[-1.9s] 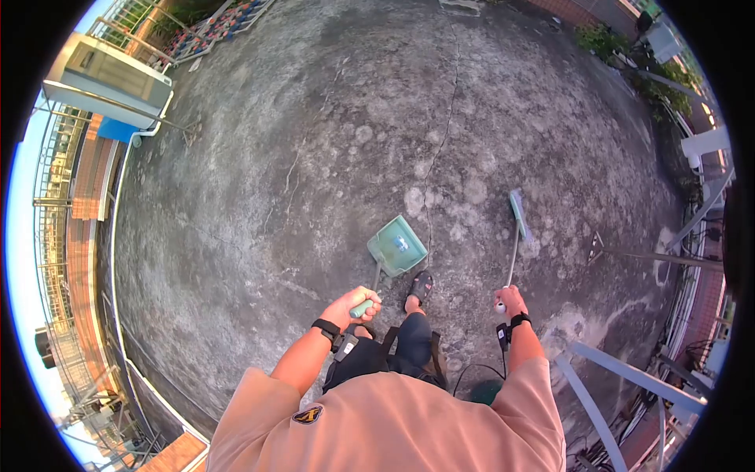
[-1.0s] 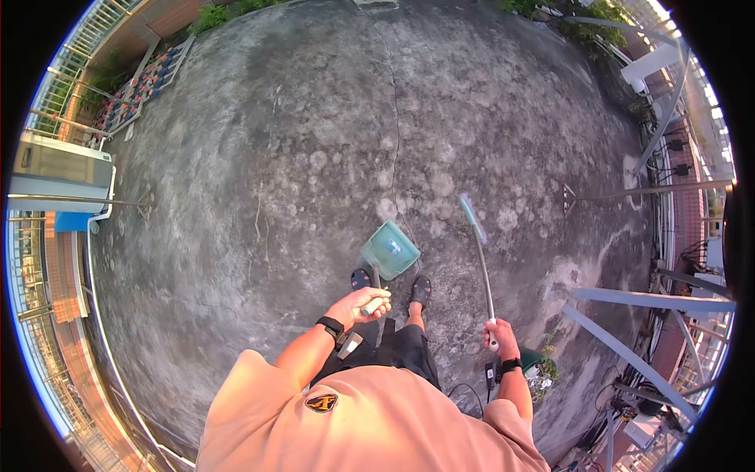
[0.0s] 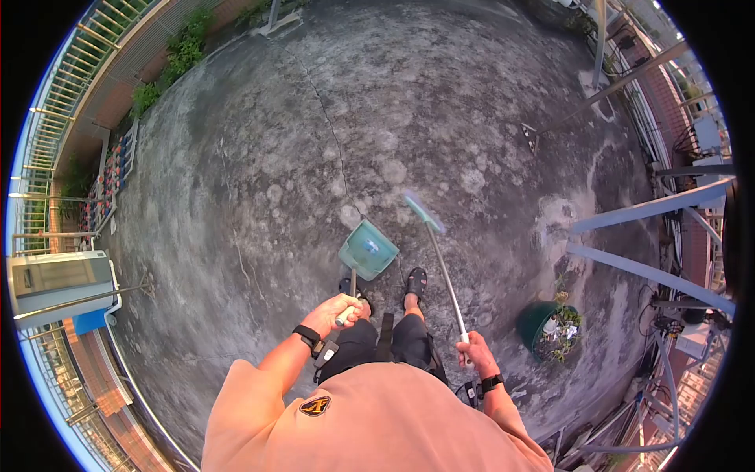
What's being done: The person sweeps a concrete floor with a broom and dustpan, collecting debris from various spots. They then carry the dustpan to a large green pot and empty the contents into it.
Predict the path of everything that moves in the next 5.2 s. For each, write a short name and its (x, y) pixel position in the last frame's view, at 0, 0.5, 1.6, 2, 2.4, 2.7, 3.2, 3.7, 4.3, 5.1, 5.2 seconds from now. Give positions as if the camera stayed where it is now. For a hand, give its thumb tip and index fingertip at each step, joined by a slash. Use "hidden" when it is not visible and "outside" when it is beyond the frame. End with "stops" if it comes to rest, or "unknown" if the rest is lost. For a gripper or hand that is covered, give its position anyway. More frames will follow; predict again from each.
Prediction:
green long-handled dustpan: (368, 250) (453, 237) (443, 213) (441, 210) (485, 209) (526, 207) (546, 209) (534, 197) (514, 181) (563, 172) (561, 171)
broom with blue-green head: (442, 265) (523, 265) (504, 266) (444, 254) (538, 229) (582, 215) (524, 250) (574, 209) (532, 230) (592, 179) (578, 188)
left hand: (362, 304)/(357, 307) (427, 289)/(424, 291) (435, 265)/(432, 265) (444, 257)/(440, 258) (467, 247)/(463, 246) (502, 246)/(501, 250) (530, 235)/(529, 239) (528, 237)/(527, 238) (530, 225)/(529, 226) (561, 206)/(561, 211) (560, 203)/(561, 208)
right hand: (459, 345)/(464, 342) (491, 315)/(496, 314) (459, 310)/(461, 312) (436, 338)/(441, 338) (531, 291)/(533, 292) (566, 248)/(568, 250) (528, 323)/(529, 321) (571, 258)/(573, 258) (561, 300)/(563, 299) (591, 219)/(590, 222) (584, 245)/(584, 243)

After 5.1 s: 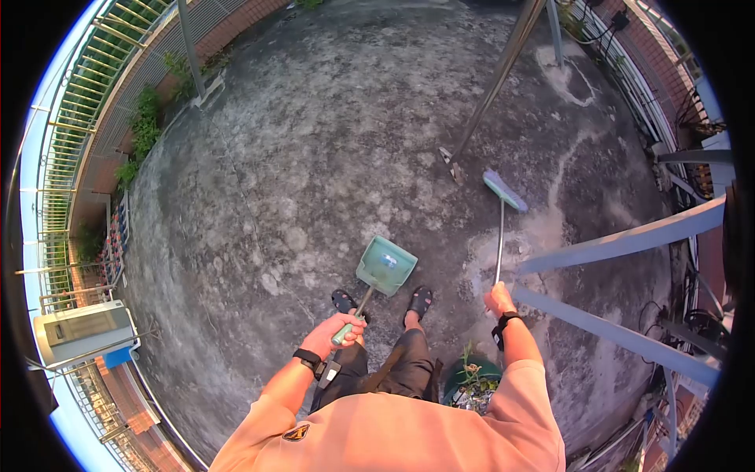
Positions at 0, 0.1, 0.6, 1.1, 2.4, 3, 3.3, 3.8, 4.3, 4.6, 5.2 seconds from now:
green long-handled dustpan: (386, 265) (382, 265) (339, 272) (333, 251) (314, 253) (305, 262) (280, 265) (258, 282) (253, 251) (250, 239) (253, 269)
broom with blue-green head: (501, 231) (475, 249) (394, 294) (405, 169) (384, 231) (347, 215) (329, 182) (323, 273) (254, 172) (287, 185) (286, 199)
left hand: (359, 322)/(363, 326) (361, 317)/(366, 322) (353, 317)/(350, 322) (349, 303)/(345, 307) (354, 289)/(353, 293) (337, 295)/(334, 300) (311, 299)/(309, 305) (286, 289)/(284, 295) (280, 285)/(283, 287) (274, 273)/(280, 273) (281, 275)/(281, 281)
right hand: (490, 295)/(493, 295) (469, 332)/(475, 327) (430, 382)/(438, 377) (439, 229)/(444, 226) (425, 307)/(432, 309) (412, 265)/(418, 259) (374, 230)/(381, 221) (386, 307)/(390, 297) (297, 176)/(300, 171) (342, 196)/(343, 185) (342, 189)/(344, 184)

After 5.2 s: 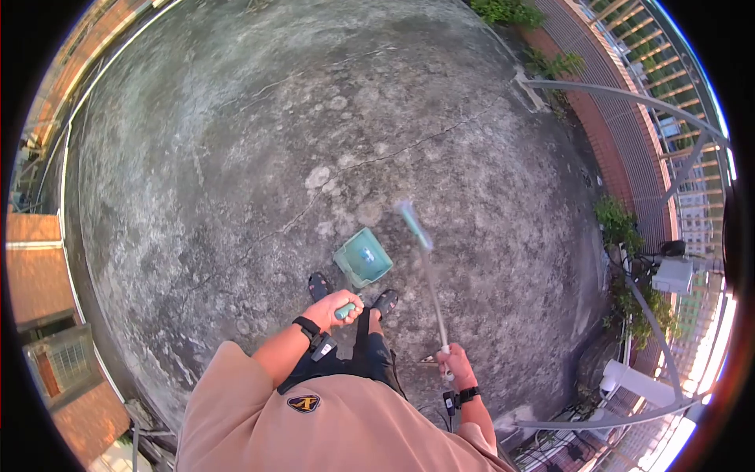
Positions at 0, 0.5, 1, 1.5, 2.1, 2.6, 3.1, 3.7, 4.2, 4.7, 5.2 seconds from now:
green long-handled dustpan: (362, 260) (356, 261) (351, 273) (323, 265) (273, 263) (256, 224) (266, 192) (243, 210) (222, 225) (196, 207) (190, 149)
broom with blue-green head: (432, 283) (421, 287) (401, 301) (406, 225) (337, 286) (335, 149) (336, 205) (318, 160) (302, 232) (256, 162) (263, 87)
left hand: (361, 304)/(354, 304) (361, 305)/(355, 306) (358, 316)/(352, 318) (331, 312)/(329, 314) (297, 294)/(292, 297) (267, 270)/(265, 273) (265, 238)/(269, 240) (266, 240)/(264, 244) (250, 235)/(249, 239) (215, 226)/(214, 231) (191, 188)/(192, 190)
right hand: (439, 356)/(443, 355) (403, 356)/(407, 357) (433, 367)/(436, 364) (414, 290)/(418, 286) (382, 357)/(387, 356) (369, 199)/(374, 198) (393, 264)/(395, 253) (362, 209)/(368, 204) (361, 279)/(365, 273) (300, 205)/(304, 202) (285, 111)/(290, 110)

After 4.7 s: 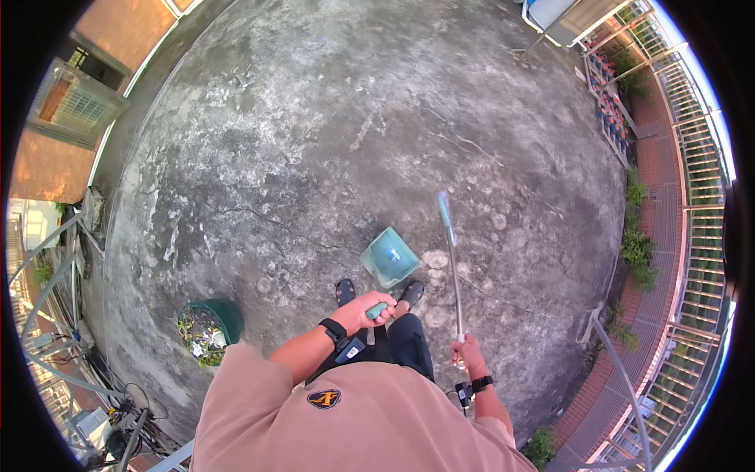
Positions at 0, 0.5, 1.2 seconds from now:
green long-handled dustpan: (389, 258) (430, 196) (382, 165)
broom with blue-green head: (454, 269) (503, 195) (412, 230)
left hand: (394, 302)/(389, 304) (406, 245)/(405, 248) (389, 205)/(383, 206)
right hand: (454, 344)/(457, 345) (498, 241)/(500, 243) (431, 317)/(439, 311)

